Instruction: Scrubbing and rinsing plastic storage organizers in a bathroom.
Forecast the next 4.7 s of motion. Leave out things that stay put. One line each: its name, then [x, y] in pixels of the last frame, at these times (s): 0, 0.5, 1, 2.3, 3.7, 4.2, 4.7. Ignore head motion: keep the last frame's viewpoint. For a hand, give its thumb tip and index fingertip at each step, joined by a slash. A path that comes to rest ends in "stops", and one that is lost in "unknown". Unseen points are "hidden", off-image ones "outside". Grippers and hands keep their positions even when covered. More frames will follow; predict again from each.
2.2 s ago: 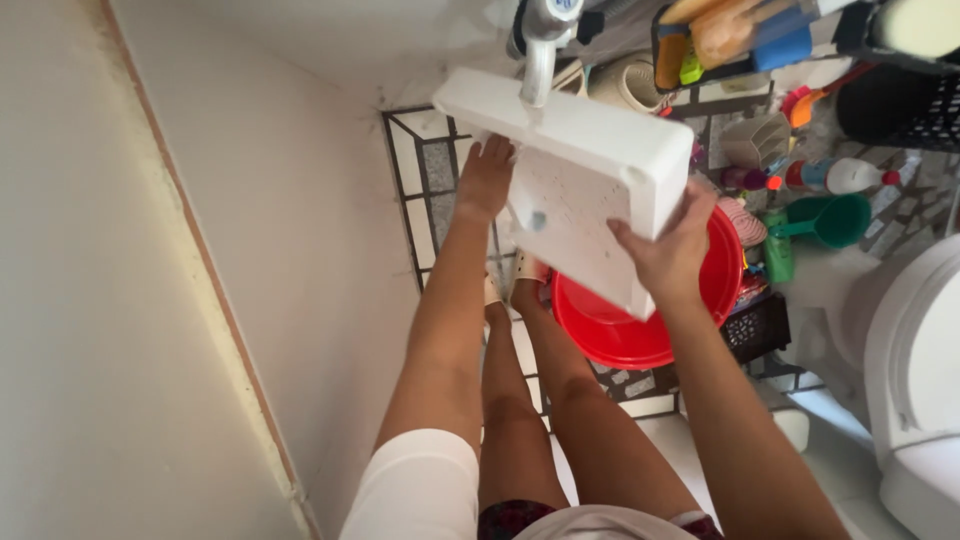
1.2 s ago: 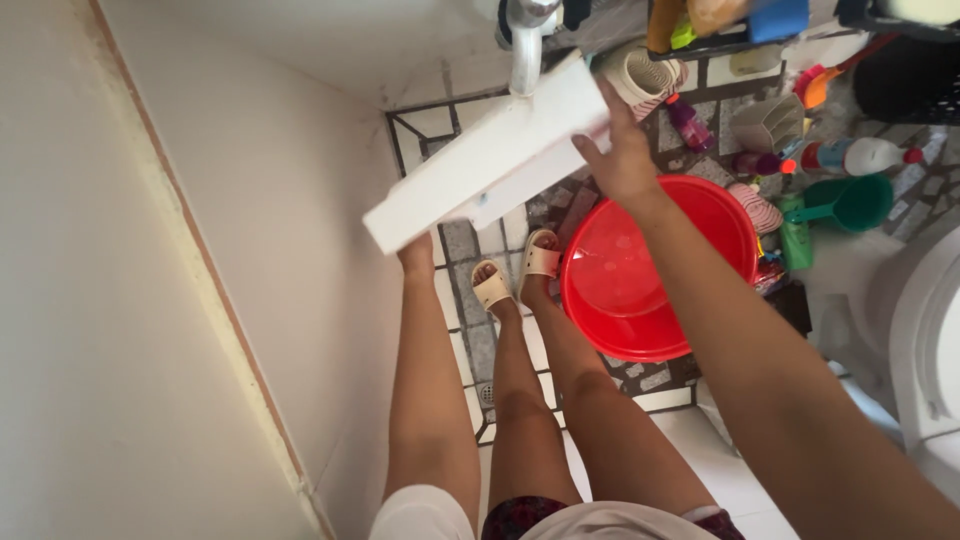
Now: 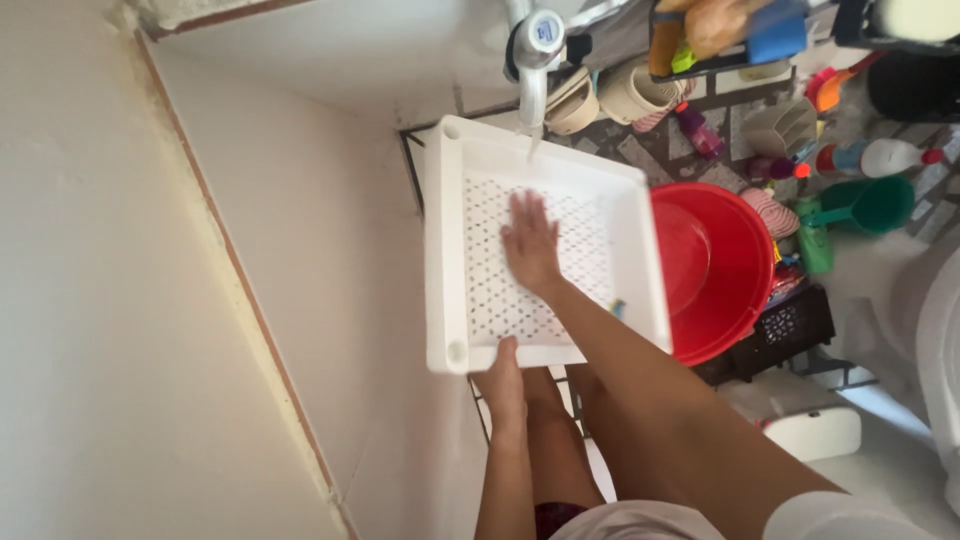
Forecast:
white perforated plastic tray: [537, 252] [581, 285] [552, 258] [569, 266] [570, 259] [580, 271] [585, 264]
left hand: [510, 341]/[491, 329] [513, 344]/[491, 324] [504, 338]/[477, 320] [522, 358]/[514, 344] [517, 238]/[523, 250] [537, 143]/[533, 135] [536, 148]/[542, 120]
right hand: [505, 230]/[514, 196] [553, 196]/[555, 191] [490, 154]/[491, 151] [492, 201]/[479, 190] [555, 171]/[540, 130] [568, 176]/[540, 121] [569, 176]/[541, 122]

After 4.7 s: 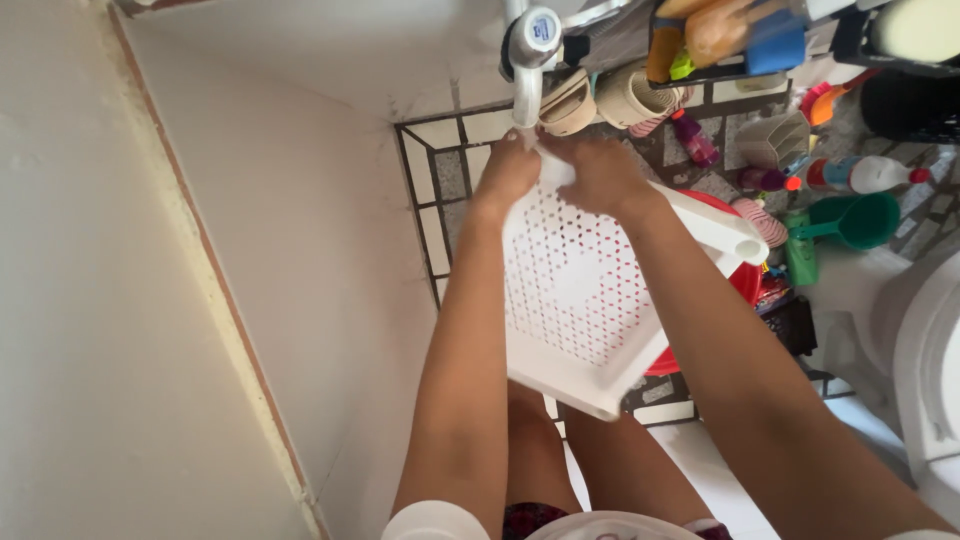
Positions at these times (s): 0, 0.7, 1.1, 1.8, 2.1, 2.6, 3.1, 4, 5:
white perforated plastic tray: [578, 279] [564, 244] [554, 253] [597, 265] [611, 216] [530, 214] [494, 219] [457, 249] [461, 227]
left hand: [535, 160]/[542, 132] [504, 133]/[521, 134] [532, 133]/[531, 130] [480, 207]/[460, 209] [497, 178]/[488, 178] [449, 227]/[416, 207] [415, 270]/[379, 260] [423, 287]/[371, 289] [451, 331]/[389, 342]
right hand: [566, 190]/[540, 136] [571, 175]/[566, 104] [567, 181]/[569, 119] [700, 193]/[729, 185] [733, 171]/[742, 162] [650, 155]/[664, 147] [584, 233]/[580, 221] [568, 218]/[562, 201] [519, 157]/[525, 123]

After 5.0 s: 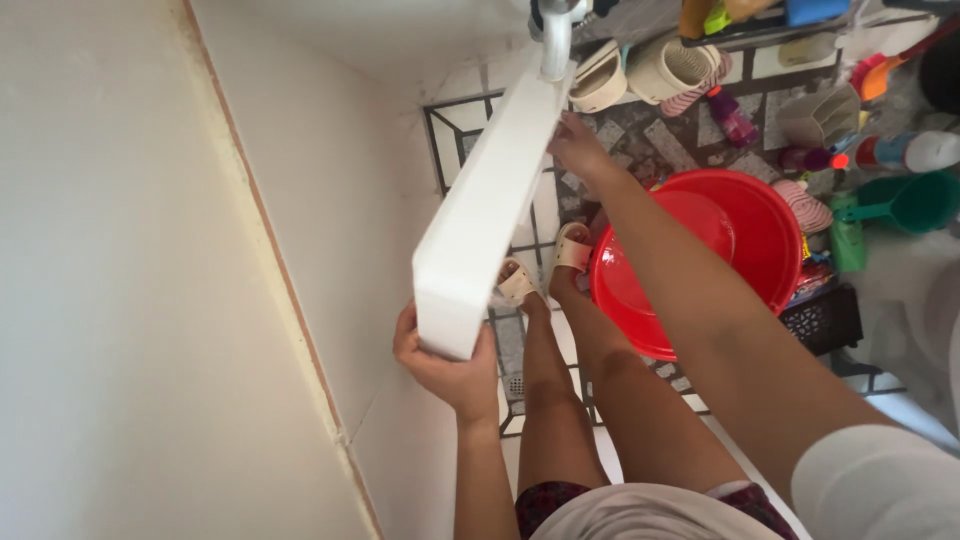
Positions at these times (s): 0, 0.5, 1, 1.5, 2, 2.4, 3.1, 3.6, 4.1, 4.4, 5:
white perforated plastic tray: [492, 210] [543, 229] [615, 212] [617, 173] [551, 187] [541, 178] [655, 187] [588, 158] [662, 182] [674, 180] [585, 165]
left hand: [481, 314]/[420, 323] [462, 287]/[429, 289] [504, 226]/[493, 216] [580, 147]/[559, 92] [595, 173]/[597, 108] [561, 124]/[554, 106] [561, 90]/[565, 82] [652, 108]/[628, 104] [578, 101]/[558, 72] [549, 127]/[501, 80] [584, 144]/[614, 112]
right hand: [546, 143]/[552, 110] [620, 122]/[626, 97] [745, 209]/[751, 179] [720, 218]/[749, 213] [626, 167]/[669, 95] [595, 180]/[629, 134] [739, 223]/[792, 190] [635, 180]/[659, 105] [755, 231]/[806, 170] [765, 248]/[798, 195] [742, 207]/[743, 192]

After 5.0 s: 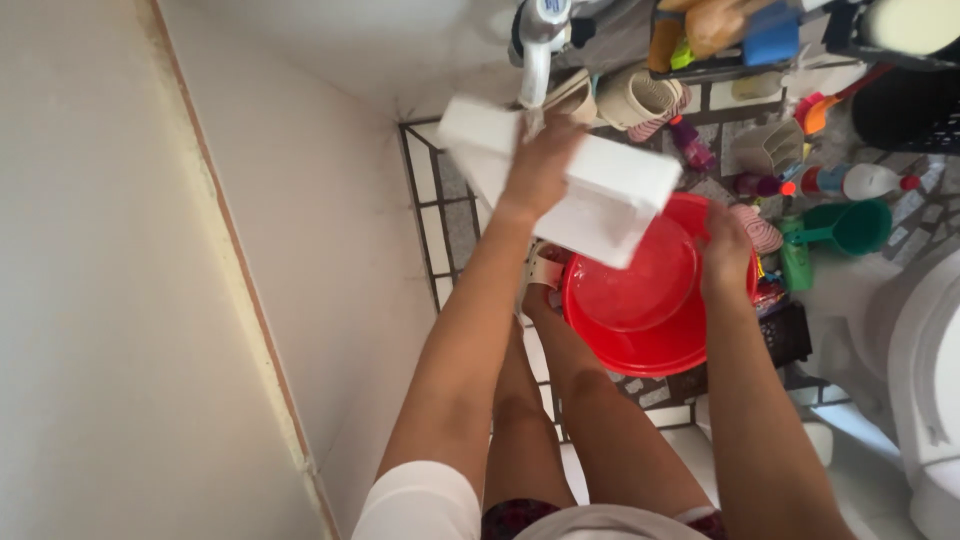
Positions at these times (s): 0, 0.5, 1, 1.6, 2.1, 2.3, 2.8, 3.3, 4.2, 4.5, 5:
white perforated plastic tray: [558, 177] [518, 199] [519, 205] [524, 175] [558, 195] [577, 202] [592, 167] [606, 150] [656, 216] [682, 306] [909, 245]
left hand: [557, 156]/[586, 126] [600, 233]/[629, 201] [427, 227]/[370, 205] [421, 254]/[388, 235] [449, 253]/[428, 248] [467, 261]/[454, 253] [442, 219]/[406, 195] [412, 181]/[401, 166] [485, 244]/[461, 233] [480, 308]/[458, 313] [608, 249]/[607, 213]
right hand: [709, 221]/[710, 206] [522, 156]/[543, 82] [655, 180]/[652, 154] [633, 154]/[633, 141] [635, 131]/[657, 106] [653, 140]/[675, 117] [661, 188]/[669, 162] [752, 166]/[692, 157] [640, 260]/[668, 249] [656, 337]/[666, 316] [759, 334]/[779, 333]

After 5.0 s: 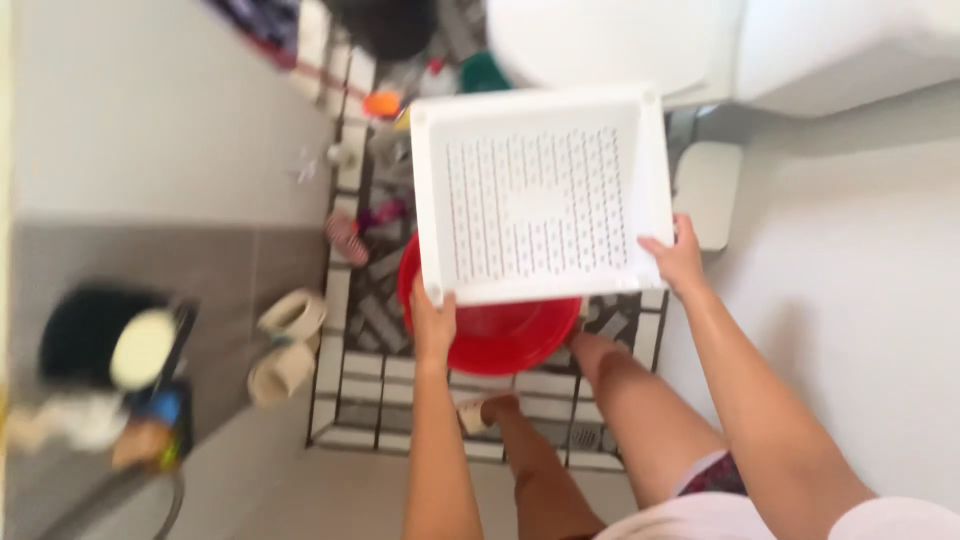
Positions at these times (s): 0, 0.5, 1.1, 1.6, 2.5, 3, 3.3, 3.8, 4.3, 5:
white perforated plastic tray: [540, 198] outside outside outside outside outside outside outside outside hidden
red plastic basin: [492, 307] [492, 307] [492, 307] [532, 225] [543, 260] [611, 268] [643, 289] [659, 291] [639, 268] [696, 377]
left hand: [452, 293]/[426, 267] [510, 102]/[482, 78] [499, 206]/[477, 205] [526, 310]/[513, 309] [569, 310]/[561, 311] [666, 291]/[652, 276] [709, 301]/[695, 286] [728, 303]/[702, 289] [646, 280]/[632, 272] [608, 291]/[599, 289]
right hand: [641, 240]/[661, 221] [718, 39]/[735, 26] [661, 126]/[662, 117] [603, 169]/[613, 138] [607, 231]/[609, 227] [674, 310]/[672, 313] [721, 329]/[715, 330] [728, 314]/[725, 324] [719, 292]/[729, 301] [719, 259]/[746, 239]

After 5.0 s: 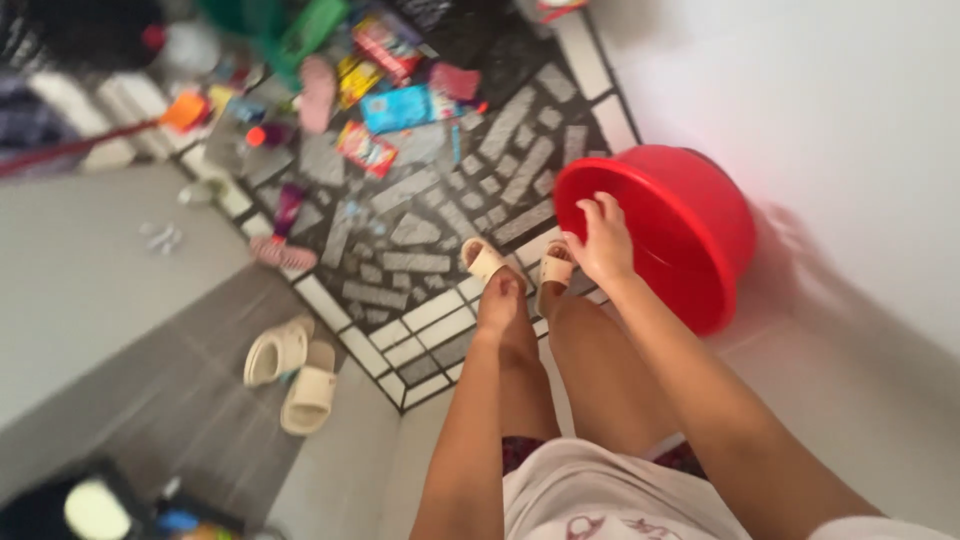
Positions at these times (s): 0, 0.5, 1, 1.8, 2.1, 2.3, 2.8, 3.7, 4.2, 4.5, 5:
pink sponge: [453, 81] [453, 81] [453, 81] [352, 161] [233, 242] [241, 274] [196, 401] [231, 491] [270, 446] [286, 443] [263, 484]
gray divided plastic organizer: [234, 143] [234, 143] [234, 143] [234, 143] [234, 143] [234, 143] [174, 173] [277, 406] [290, 385] [301, 381] [294, 408]
small white item: hidden hidden hidden hidden hidden hidden hidden [273, 406] [271, 413] [270, 417] [268, 425]
left hand: [515, 283]/[511, 280] [502, 307]/[496, 303] [476, 282]/[472, 280] [368, 248]/[374, 242] [260, 231]/[256, 220] [268, 258]/[265, 253] [232, 369]/[232, 366] [256, 438]/[244, 438] [299, 404]/[300, 404] [311, 402]/[312, 401] [293, 432]/[286, 437]
right hand: [567, 236]/[580, 204] [543, 260]/[546, 232] [515, 207]/[513, 183] [359, 158]/[349, 132] [232, 217]/[254, 211] [261, 112]/[245, 108] [238, 99]/[234, 97] [291, 410]/[289, 408] [294, 390]/[288, 387] [308, 387]/[309, 387] [271, 427]/[271, 425]

